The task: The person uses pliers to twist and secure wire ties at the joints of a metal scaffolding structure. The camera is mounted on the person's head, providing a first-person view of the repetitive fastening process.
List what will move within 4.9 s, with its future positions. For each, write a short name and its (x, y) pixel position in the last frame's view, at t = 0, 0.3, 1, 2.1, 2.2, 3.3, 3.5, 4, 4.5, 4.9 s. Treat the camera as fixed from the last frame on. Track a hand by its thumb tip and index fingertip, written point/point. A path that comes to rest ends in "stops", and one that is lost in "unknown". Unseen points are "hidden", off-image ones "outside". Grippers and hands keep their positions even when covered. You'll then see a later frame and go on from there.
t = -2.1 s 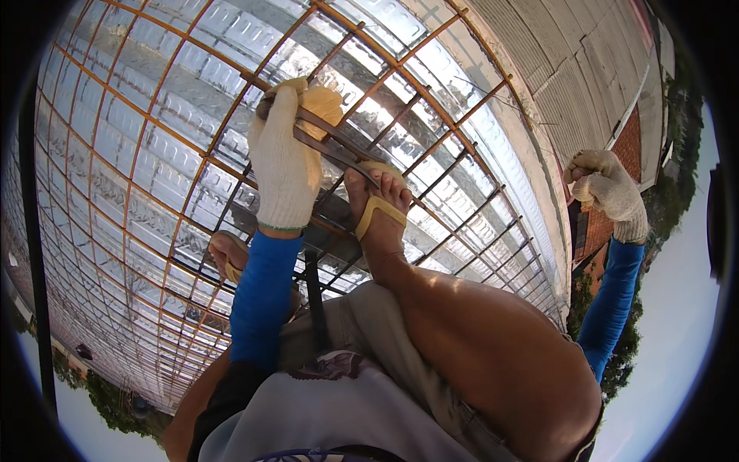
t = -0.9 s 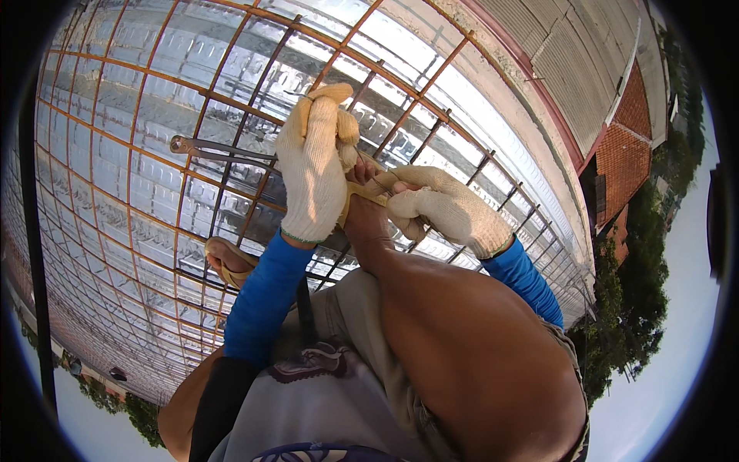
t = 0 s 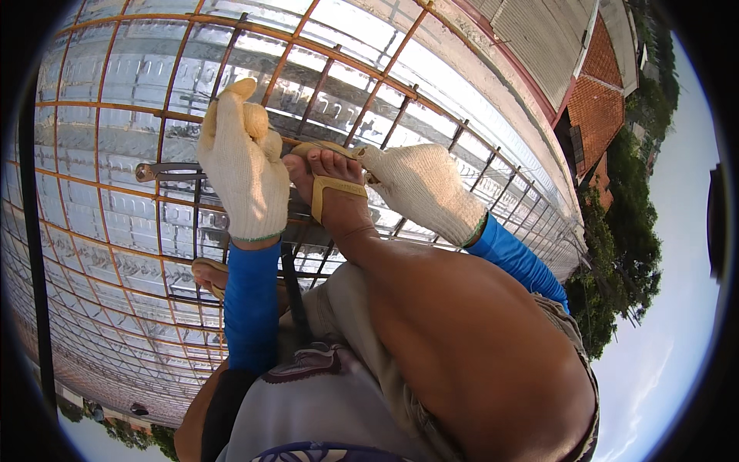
thin tie wire: (318, 142) (300, 143) (241, 110) (322, 99) (317, 98) (299, 77) (252, 93) (232, 101) (235, 100) (230, 105)
left hand: (230, 97)/(247, 85) (183, 102)/(194, 80) (190, 94)/(199, 77) (233, 89)/(264, 79) (230, 92)/(260, 82) (192, 144)/(184, 140) (213, 140)/(203, 144) (201, 139)/(198, 122) (201, 136)/(199, 125) (199, 126)/(196, 123)
right hand: (372, 184)/(362, 163) (397, 165)/(396, 154) (457, 153)/(457, 139) (367, 137)/(347, 115) (368, 133)/(349, 112) (334, 73)/(313, 54) (294, 85)/(281, 70) (257, 93)/(259, 93) (249, 100)/(248, 89) (240, 106)/(251, 93)

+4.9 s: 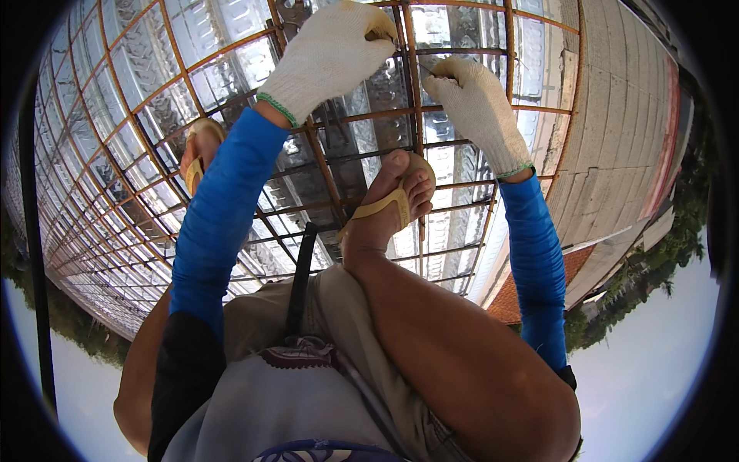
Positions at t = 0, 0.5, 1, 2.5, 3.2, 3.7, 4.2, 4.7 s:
metal pincer pliers: (328, 115) (328, 115) (328, 115) (328, 115) (328, 115) (328, 115) (303, 50) (381, 52)
thin tie wire: (423, 67) (425, 60) (432, 58) (425, 59) (425, 61) (416, 51) hidden hidden
left hand: (390, 42)/(382, 34) (414, 51)/(410, 39) (418, 57)/(418, 49) (417, 34)/(434, 19) outside (332, 55)/(284, 51) (310, 61)/(284, 49) (385, 79)/(367, 47)
right hand: (430, 79)/(435, 79) (429, 72)/(438, 72) (440, 78)/(446, 66) (406, 68)/(416, 63) (446, 67)/(425, 52) (436, 63)/(425, 51) (378, 98)/(395, 59) (360, 137)/(370, 95)

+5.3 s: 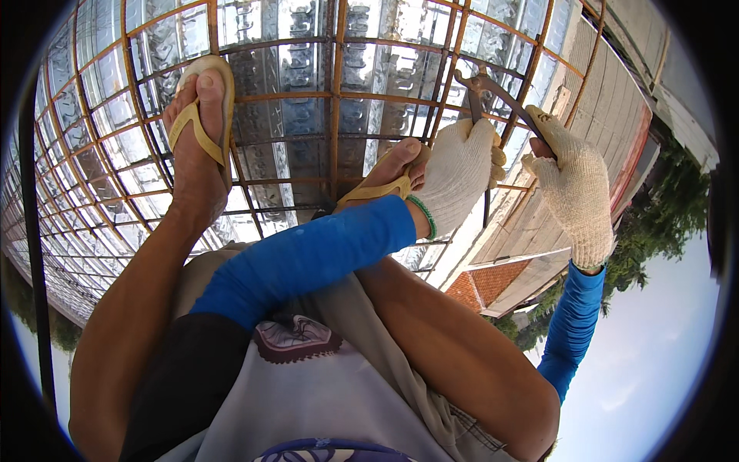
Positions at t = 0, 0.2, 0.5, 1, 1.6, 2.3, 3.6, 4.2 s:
metal pincer pliers: (494, 110) (494, 99) (509, 95) (508, 93) (498, 83) (511, 95) (515, 96) (515, 110)
thin tie wire: hidden hidden (474, 87) (470, 89) (467, 91) (516, 195) hidden hidden
left hand: (473, 133)/(496, 137) (481, 116)/(503, 125) (505, 108)/(522, 127) (517, 113)/(520, 124) (504, 111)/(502, 122) (501, 107)/(516, 114) (481, 42)/(502, 62) (493, 55)/(514, 73)
right hand: (540, 161)/(536, 115) (543, 146)/(537, 99) (544, 152)/(541, 97) (547, 155)/(555, 110) (556, 129)/(557, 113) (534, 134)/(544, 153) (539, 139)/(546, 118) (527, 170)/(522, 167)

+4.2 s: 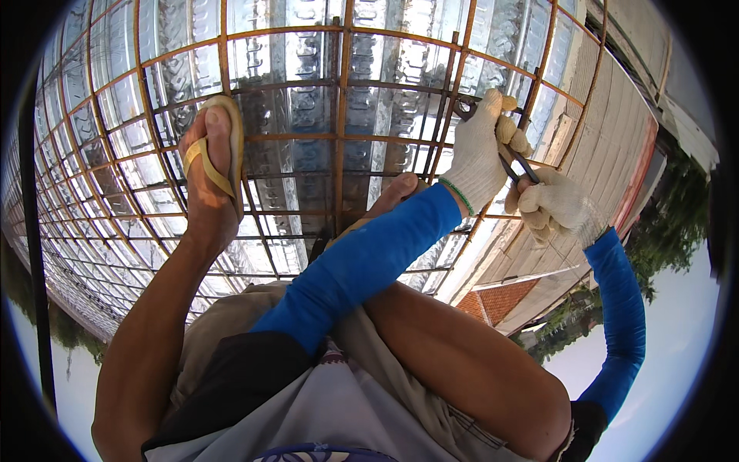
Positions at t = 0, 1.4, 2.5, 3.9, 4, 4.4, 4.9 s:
metal pincer pliers: (503, 147) (502, 145) (496, 153) (486, 163) (486, 163) (487, 172) (484, 160)
thin tie wire: hidden hidden (536, 258) hidden hidden (512, 275) hidden
left hand: (485, 88)/(507, 105) (492, 93)/(506, 113) (491, 107)/(514, 110) (489, 131)/(506, 131) (488, 130)/(505, 130) (487, 119)/(502, 125) (493, 121)/(497, 131)
right hand: (519, 201)/(515, 197) (509, 189)/(518, 174) (531, 191)/(522, 175) (492, 220)/(502, 205) (492, 219)/(502, 203) (503, 218)/(504, 195) (477, 207)/(490, 193)

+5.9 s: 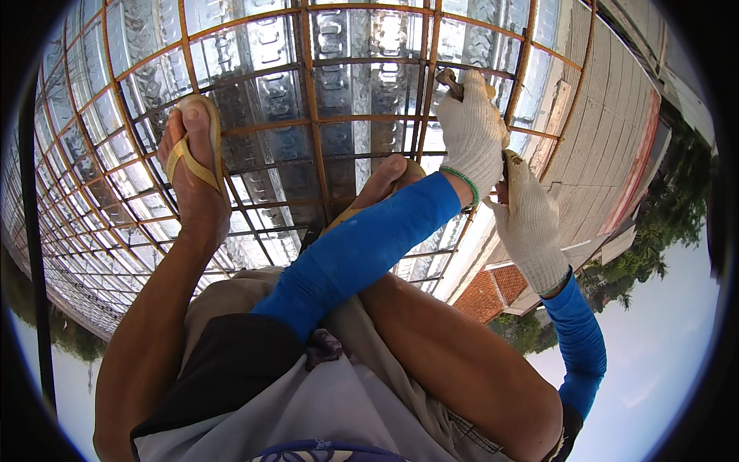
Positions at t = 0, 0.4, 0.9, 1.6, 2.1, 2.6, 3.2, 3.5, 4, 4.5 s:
metal pincer pliers: (479, 121) (484, 134) (482, 138) (480, 135) (486, 141) (500, 145) (446, 99) (368, 63) (286, 19) (286, 19)
thin tie wire: hidden hidden hidden hidden (517, 249) (516, 252) (503, 228) (499, 221) (492, 209) (458, 171)
left hand: (480, 72)/(490, 97) (482, 75)/(490, 96) (481, 82)/(489, 100) (484, 80)/(486, 100) (487, 80)/(490, 100) (510, 80)/(508, 102) (454, 56)/(464, 57) (397, 30)/(417, 3) (397, 95)/(393, 75) (396, 90)/(394, 79)
right hand: (493, 182)/(503, 171) (490, 182)/(494, 174) (480, 187)/(490, 165) (480, 189)/(482, 185) (492, 190)/(488, 186) (501, 188)/(492, 199) (495, 205)/(509, 178) (586, 208)/(589, 187) (504, 249)/(502, 230) (472, 190)/(473, 175)

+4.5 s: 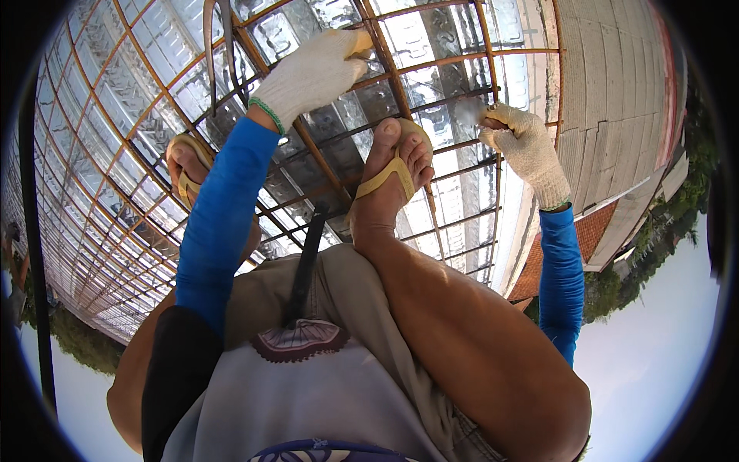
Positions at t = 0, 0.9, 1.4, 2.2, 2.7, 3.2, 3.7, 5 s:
thin tie wire: (464, 119) (418, 89) (410, 84) (420, 106) (417, 81) (412, 90) (424, 90) (411, 83)
left hand: (361, 60)/(360, 51) (334, 70)/(337, 63) (347, 68)/(356, 49) (381, 73)/(379, 63) (382, 70)/(378, 62) (394, 82)/(395, 71) (388, 74)/(392, 65) (404, 90)/(406, 74)
right hand: (485, 134)/(482, 119) (445, 127)/(440, 99) (428, 107)/(425, 88) (439, 105)/(443, 98) (428, 96)/(431, 86) (409, 113)/(418, 102) (441, 113)/(445, 106) (414, 94)/(418, 78)

